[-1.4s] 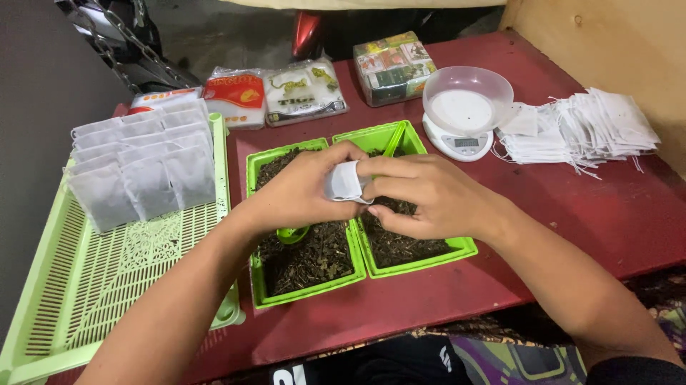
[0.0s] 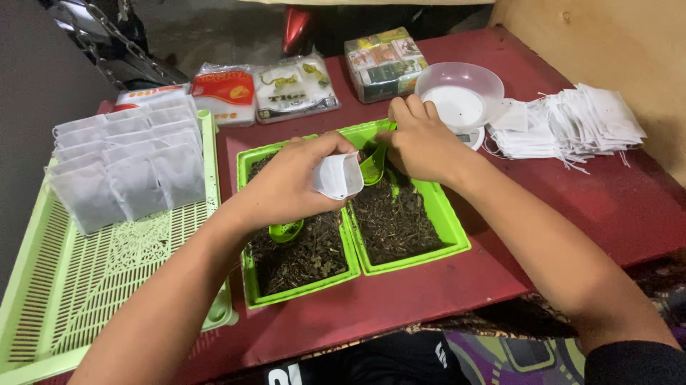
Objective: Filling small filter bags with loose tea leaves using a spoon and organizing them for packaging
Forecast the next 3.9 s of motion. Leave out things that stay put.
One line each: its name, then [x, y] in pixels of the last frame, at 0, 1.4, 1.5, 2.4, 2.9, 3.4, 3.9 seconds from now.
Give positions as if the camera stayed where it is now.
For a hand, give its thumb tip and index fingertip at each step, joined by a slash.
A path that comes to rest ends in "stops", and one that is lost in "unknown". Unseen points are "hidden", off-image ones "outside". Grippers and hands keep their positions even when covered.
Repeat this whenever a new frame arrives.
white filter bag: [338, 176] [323, 163] stops
green plastic spoon: [378, 158] [377, 135] [376, 134] [383, 163] [399, 184] [398, 169] [404, 160]
left hand: [346, 199]/[354, 159] [332, 188]/[341, 147] [331, 187]/[342, 146] [330, 188]/[339, 147] [332, 185]/[340, 145] [331, 186]/[341, 147] [335, 191]/[339, 154]
right hand: [394, 149]/[389, 142] [396, 141]/[386, 135] [395, 138]/[385, 134] [400, 156]/[391, 157] [407, 167]/[401, 179] [406, 149]/[400, 155] [420, 127]/[409, 139]

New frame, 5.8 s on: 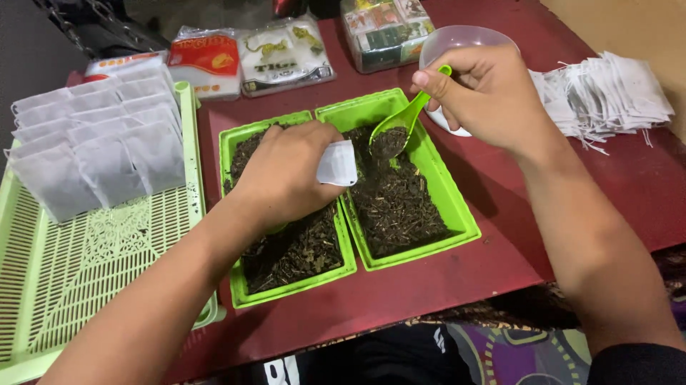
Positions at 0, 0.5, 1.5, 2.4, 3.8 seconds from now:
white filter bag: [337, 164] [332, 159] [334, 116] [343, 122] [341, 118]
green plastic spoon: [407, 117] [408, 116] [407, 40] [399, 47] [388, 41]
left hand: [338, 185]/[339, 152] [334, 183]/[331, 150] [351, 137]/[340, 110] [368, 141]/[352, 128] [366, 137]/[349, 126]
right hand: [417, 74]/[422, 93] [417, 71]/[417, 88] outside outside outside/[418, 0]

